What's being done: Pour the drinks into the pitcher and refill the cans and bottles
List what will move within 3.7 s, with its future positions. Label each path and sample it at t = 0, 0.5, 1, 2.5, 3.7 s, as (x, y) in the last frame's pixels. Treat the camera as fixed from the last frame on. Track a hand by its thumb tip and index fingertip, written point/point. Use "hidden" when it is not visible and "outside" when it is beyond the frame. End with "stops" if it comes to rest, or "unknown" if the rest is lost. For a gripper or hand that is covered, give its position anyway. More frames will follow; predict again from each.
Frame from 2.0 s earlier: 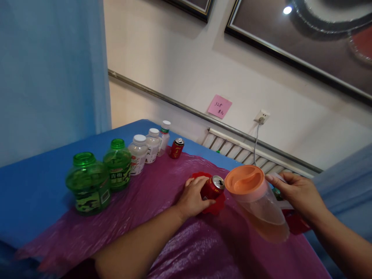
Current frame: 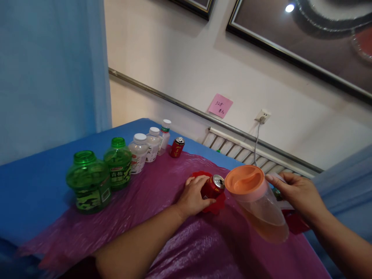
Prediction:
clear pitcher with orange lid: (257, 202) (255, 202) (257, 197) (261, 194) (261, 194)
red can with silver top: (213, 188) (214, 188) (213, 186) (221, 182) (225, 190)
left hand: (215, 203)/(213, 181) (215, 204)/(213, 180) (212, 200)/(210, 178) (211, 192)/(208, 174) (214, 201)/(214, 179)
right hand: (266, 176)/(278, 189) (265, 177)/(277, 190) (281, 183)/(282, 195) (235, 213)/(234, 212) (224, 215)/(230, 198)

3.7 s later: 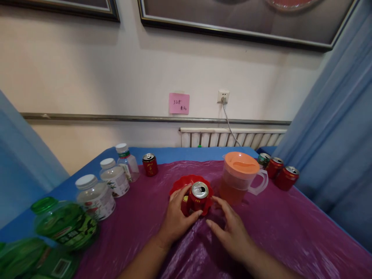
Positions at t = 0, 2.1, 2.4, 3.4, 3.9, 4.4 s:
red can with silver top: (198, 198) (296, 194) stops
red can with black rim: (150, 164) (150, 164) (150, 164) (153, 168) (186, 193) (185, 191)
left hand: (198, 210)/(191, 186) (190, 201)/(192, 192) (183, 197)/(185, 190) (171, 196)/(168, 186) (189, 199)/(180, 182) (191, 198)/(182, 182)
right hand: (210, 220)/(212, 199) (280, 214)/(283, 200) (218, 226)/(215, 217) (150, 167)/(157, 154) (186, 197)/(189, 172) (253, 188)/(266, 176)

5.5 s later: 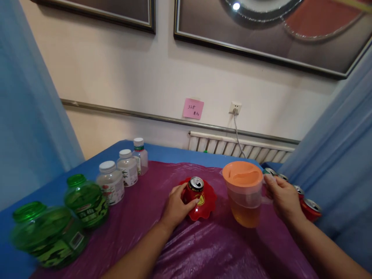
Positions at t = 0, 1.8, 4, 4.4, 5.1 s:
clear pitcher with orange lid: (244, 194) (234, 198) stops
left hand: (195, 200)/(189, 184) (201, 207)/(195, 190) stops
right hand: (265, 176)/(269, 189) (237, 176)/(249, 184) (236, 174)/(248, 183) stops

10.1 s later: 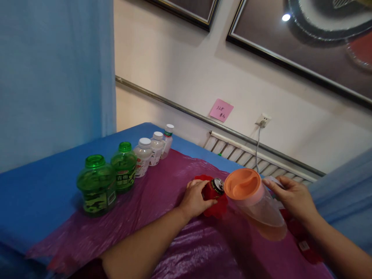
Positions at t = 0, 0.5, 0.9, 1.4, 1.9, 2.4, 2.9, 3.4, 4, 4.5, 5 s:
clear pitcher with orange lid: (255, 203) (254, 203) (251, 199) (250, 191) (253, 192) (261, 190) stops
red can with black rim: (213, 190) (214, 190) (216, 188) (225, 183) (231, 184) (256, 195) (292, 217) (354, 272) (347, 262) (371, 269) (371, 269)
left hand: (216, 203)/(212, 184) (216, 203)/(212, 185) (215, 202)/(211, 183) (215, 196)/(210, 179) (215, 197)/(208, 178) (227, 212)/(223, 187) (223, 216)/(226, 191) (222, 198)/(223, 188) (221, 198)/(222, 190) (217, 197)/(222, 192) (212, 182)/(214, 177)
right hand: (264, 180)/(274, 194) (263, 181)/(275, 194) (270, 179)/(276, 193) (278, 186)/(277, 199) (284, 193)/(276, 198) (225, 217)/(238, 197) (247, 224)/(257, 211) (333, 259)/(360, 276) (327, 253)/(351, 267) (229, 266)/(221, 251) outside/(179, 260)

